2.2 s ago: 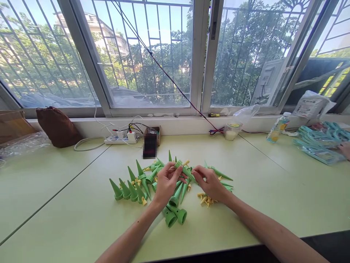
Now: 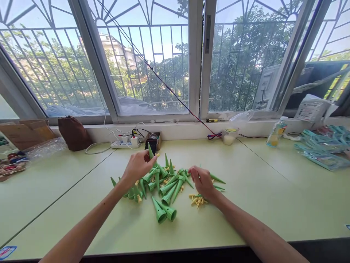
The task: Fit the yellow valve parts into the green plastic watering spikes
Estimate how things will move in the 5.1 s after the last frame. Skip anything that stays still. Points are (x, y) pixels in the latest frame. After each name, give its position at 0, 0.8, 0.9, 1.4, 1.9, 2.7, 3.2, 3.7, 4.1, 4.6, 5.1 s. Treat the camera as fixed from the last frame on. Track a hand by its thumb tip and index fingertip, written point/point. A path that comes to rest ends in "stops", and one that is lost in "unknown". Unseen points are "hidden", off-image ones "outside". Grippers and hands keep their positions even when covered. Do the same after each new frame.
green plastic watering spike: (151, 155) (159, 163) (159, 164) (159, 170) (158, 168) (156, 165) stops
green plastic watering spike: (187, 179) (187, 179) (187, 179) (187, 179) (187, 178) (184, 170) (175, 172) (167, 168) (169, 169) stops
left hand: (159, 158)/(151, 164) (170, 164)/(156, 170) (169, 165)/(157, 171) (159, 163)/(157, 160) (165, 155)/(166, 153) (176, 175)/(177, 170) (176, 173)/(173, 168) (172, 169)/(168, 165) (173, 171)/(170, 168) (173, 172)/(172, 166) (175, 173)/(174, 168)
right hand: (193, 169)/(189, 177) (191, 170)/(190, 180) (191, 170)/(190, 179) (190, 170)/(192, 180) (190, 176)/(191, 180) (189, 176)/(189, 179) (184, 179)/(183, 182) (196, 167)/(194, 170) (195, 167)/(193, 170) (212, 166)/(208, 169) (213, 181)/(208, 181)

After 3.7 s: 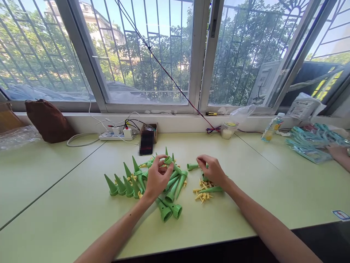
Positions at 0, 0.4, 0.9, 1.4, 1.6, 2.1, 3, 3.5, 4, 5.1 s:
green plastic watering spike: (168, 162) (169, 163) (170, 163) (172, 164) (173, 164) (173, 165) (172, 165) (172, 165) (172, 164) (177, 171)
green plastic watering spike: hidden hidden (211, 179) (211, 179) (209, 178) (204, 178) (180, 155) (178, 159) stops
small yellow valve: hidden hidden hidden hidden hidden hidden hidden (206, 176) (206, 175) (186, 164)
left hand: (175, 163)/(169, 159) (175, 166)/(171, 163) (175, 166)/(173, 160) (177, 168)/(176, 162) (178, 168)/(176, 163) (178, 168)/(176, 163) (176, 168)/(176, 163) (177, 168)/(176, 163) (177, 167)/(175, 161) (178, 166)/(173, 168)
right hand: (198, 161)/(195, 164) (198, 161)/(194, 164) (214, 160)/(210, 163) (214, 174)/(209, 175) (212, 175)/(207, 176) (207, 173)/(204, 174) (180, 150)/(178, 151) (195, 156)/(193, 157) (211, 174)/(210, 178) (188, 161)/(187, 164)

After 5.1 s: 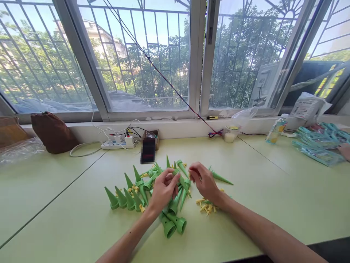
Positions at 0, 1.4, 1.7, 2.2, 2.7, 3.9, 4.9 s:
small yellow valve: (190, 172) (183, 177) (183, 176) (186, 178) stops
left hand: (182, 175)/(177, 177) (182, 177)/(179, 181) (182, 177)/(180, 175) (183, 180)/(182, 175) (183, 180)/(183, 177) (184, 183)/(186, 181) (184, 183)/(185, 182)
right hand: (192, 169)/(191, 172) (189, 178)/(184, 180) (188, 178)/(184, 179) (191, 176)/(187, 178) (191, 177)/(188, 180) (191, 175)/(189, 177) (189, 175)/(195, 186)

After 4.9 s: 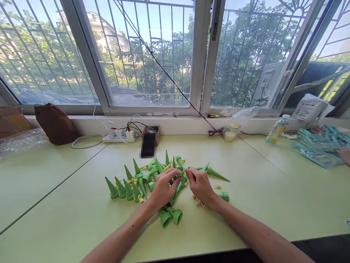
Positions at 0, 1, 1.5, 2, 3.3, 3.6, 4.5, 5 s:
right hand: (186, 170)/(192, 181) (186, 171)/(189, 181) (186, 170)/(191, 183) (186, 170)/(193, 182) (185, 172)/(190, 179) (187, 170)/(192, 180) (187, 169)/(187, 172) (187, 170)/(189, 176)

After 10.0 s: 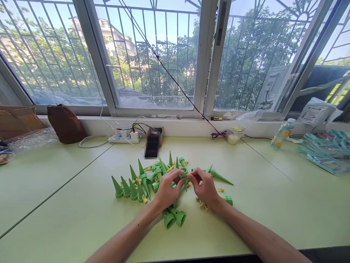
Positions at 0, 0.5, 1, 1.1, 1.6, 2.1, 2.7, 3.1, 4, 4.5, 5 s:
green plastic watering spike: (184, 178) (184, 176) (183, 175) (183, 175) (183, 175) (182, 174) (181, 170) (181, 170) (183, 175) stops
left hand: (186, 177)/(186, 177) (185, 177)/(187, 177) (183, 177)/(186, 176) (184, 177)/(185, 176) (184, 177)/(185, 176) (183, 175)/(185, 173) (182, 173)/(183, 171) (183, 172)/(182, 169) (185, 176)/(184, 172) (184, 176)/(186, 171) (185, 175)/(183, 169)
right hand: (189, 175)/(191, 180) (190, 173)/(192, 181) (188, 176)/(188, 180) (188, 176)/(188, 180) (190, 175)/(188, 182) (188, 175)/(186, 176) (191, 173)/(189, 171) (189, 173)/(188, 170) (190, 175)/(192, 184) (190, 174)/(194, 186) (197, 165)/(198, 175)

